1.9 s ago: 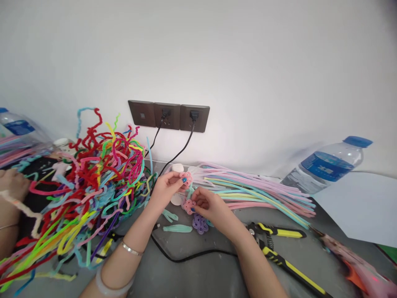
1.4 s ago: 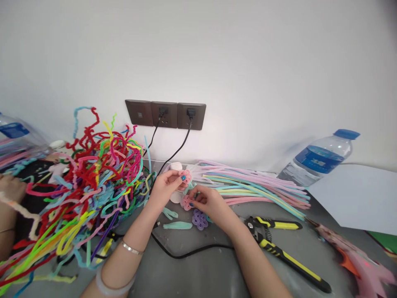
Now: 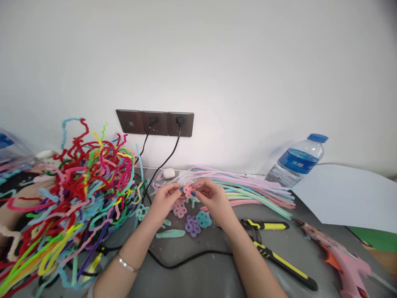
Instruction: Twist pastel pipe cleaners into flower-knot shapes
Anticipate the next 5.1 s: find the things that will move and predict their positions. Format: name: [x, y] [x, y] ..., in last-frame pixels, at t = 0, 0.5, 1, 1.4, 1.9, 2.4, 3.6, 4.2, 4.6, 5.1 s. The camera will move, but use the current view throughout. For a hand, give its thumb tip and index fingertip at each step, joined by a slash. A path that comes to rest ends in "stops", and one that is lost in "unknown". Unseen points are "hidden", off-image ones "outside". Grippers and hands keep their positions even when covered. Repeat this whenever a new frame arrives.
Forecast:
left hand: [186, 188]/[187, 188] [187, 188]/[186, 191] [190, 190]/[186, 185] [187, 189]/[183, 184] [189, 193]/[182, 188] [184, 187]/[181, 184] [189, 189]/[183, 192] [188, 186]/[184, 190] [190, 192]/[186, 193] [186, 195]/[183, 196]
right hand: [193, 190]/[194, 189] [193, 189]/[193, 188] [193, 192]/[193, 189] [198, 187]/[195, 182] [191, 191]/[191, 193] [199, 188]/[204, 192] [190, 187]/[190, 193] stops

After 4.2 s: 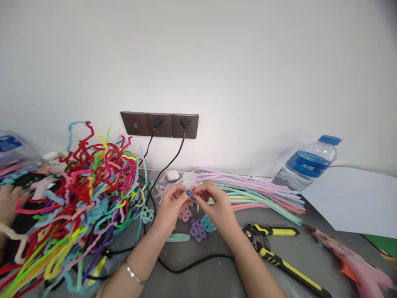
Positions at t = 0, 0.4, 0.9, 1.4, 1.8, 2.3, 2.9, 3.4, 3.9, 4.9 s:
left hand: [193, 190]/[189, 193] [196, 195]/[191, 197] [191, 199]/[188, 200] [194, 193]/[186, 198] [194, 193]/[186, 197] [195, 192]/[188, 191] [194, 192]/[190, 192] [194, 195]/[196, 196] [193, 192]/[194, 191] [191, 192]/[188, 188]
right hand: [194, 194]/[195, 196] [198, 195]/[195, 196] [197, 199]/[195, 199] [196, 197]/[196, 199] [195, 196]/[196, 199] [197, 196]/[195, 199] [199, 193]/[198, 197] [199, 195]/[200, 199] [194, 194]/[196, 200] [199, 192]/[199, 189]

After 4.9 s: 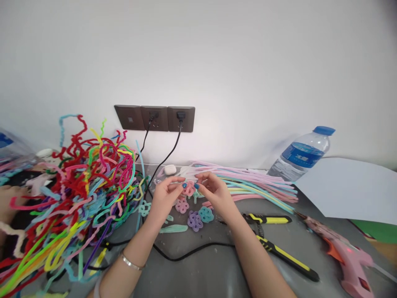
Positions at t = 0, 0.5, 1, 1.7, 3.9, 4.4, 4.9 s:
pink pipe cleaner flower: [189, 189] [189, 187] [191, 195] [189, 190] [183, 182] [187, 185] [190, 194]
pink pipe cleaner flower: [190, 190] [191, 187] [193, 196] [191, 191] [211, 188] [206, 182] [192, 192]
left hand: [187, 185]/[185, 181] [192, 189]/[186, 184] [195, 199]/[190, 190] [195, 192]/[194, 187] [185, 185]/[184, 182] [183, 183]/[190, 180] [187, 188]/[193, 189]
right hand: [196, 185]/[195, 181] [194, 184]/[193, 188] [194, 187]/[196, 196] [194, 185]/[196, 189] unknown

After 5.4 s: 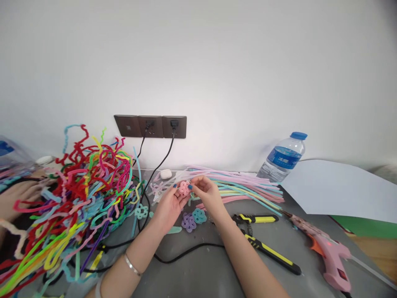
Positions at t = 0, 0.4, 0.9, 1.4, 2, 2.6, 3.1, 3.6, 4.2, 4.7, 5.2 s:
pink pipe cleaner flower: [182, 190] [180, 191] [165, 182] [158, 181] [164, 189] [166, 210] [169, 210] stops
pink pipe cleaner flower: [184, 188] [181, 190] [166, 182] [159, 181] [165, 189] [166, 209] [169, 209] stops
purple pipe cleaner flower: [189, 223] [189, 223] [189, 223] [189, 223] [189, 223] [189, 223] [188, 223] [190, 220] [193, 213] stops
turquoise pipe cleaner flower: [199, 216] [199, 216] [199, 216] [199, 216] [199, 216] [199, 216] [199, 216] [199, 216] [205, 221] [209, 224] [201, 210]
long mint pipe cleaner leaf: [174, 230] [174, 230] [174, 230] [174, 230] [174, 230] [174, 230] [174, 230] [174, 230] [174, 230] [170, 230] [167, 239]
left hand: [177, 186]/[183, 182] [177, 184]/[182, 178] [174, 182]/[174, 173] [167, 180]/[167, 172] [167, 193]/[169, 189] [163, 208]/[167, 202] [165, 207]/[169, 203] [169, 205]/[169, 201] [164, 209]/[162, 212] [160, 231]/[169, 229] [157, 235]/[165, 234]
right hand: [190, 185]/[193, 183] [186, 188]/[188, 187] [193, 184]/[192, 182] [206, 176]/[205, 175] [201, 181]/[200, 183] [183, 207]/[175, 204] [193, 219]/[188, 215] [200, 219]/[198, 220] [207, 215]/[204, 214] [212, 222]/[207, 220] [205, 212]/[201, 210]

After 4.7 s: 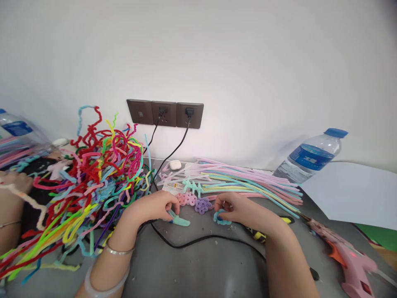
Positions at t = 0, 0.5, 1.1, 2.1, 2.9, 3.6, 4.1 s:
turquoise pipe cleaner flower: [222, 218] [213, 203] [205, 225] stops
long mint pipe cleaner leaf: [179, 219] [176, 227] [176, 228] [179, 227] stops
left hand: [169, 219]/[177, 218] [165, 223]/[174, 222] [167, 220]/[163, 218] [168, 200]/[158, 200] [156, 163]/[156, 172] [167, 167]/[165, 177] [174, 173]/[171, 181]
right hand: [223, 216]/[217, 214] [216, 205]/[211, 203] [212, 228]/[208, 222] [219, 215]/[219, 218] [227, 187]/[221, 186] [227, 190]/[222, 190] [227, 191]/[224, 192]

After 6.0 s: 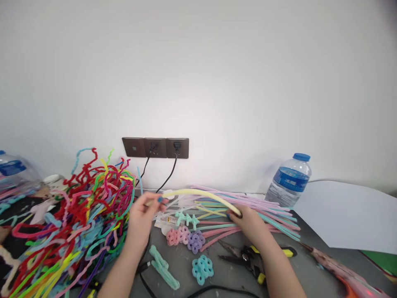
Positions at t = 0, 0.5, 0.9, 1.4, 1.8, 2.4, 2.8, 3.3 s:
pale yellow pipe cleaners: [208, 195] [238, 215] [234, 199] [235, 195] [244, 203] [244, 208] [250, 223] [255, 247]
translucent white stick: hidden hidden hidden hidden hidden hidden [156, 195] [207, 215]
left hand: [163, 199]/[161, 199] [184, 215]/[180, 214] [179, 211]/[177, 215] [165, 199]/[164, 190] [164, 214]/[167, 209] [166, 215]/[170, 214] [154, 201]/[161, 193] [191, 231]/[199, 238]
right hand: [230, 213]/[227, 216] [209, 204]/[200, 206] [214, 198]/[210, 209] [243, 190]/[240, 197] [234, 191]/[240, 206] [229, 193]/[226, 197] [220, 195]/[210, 197] [206, 207]/[202, 214]

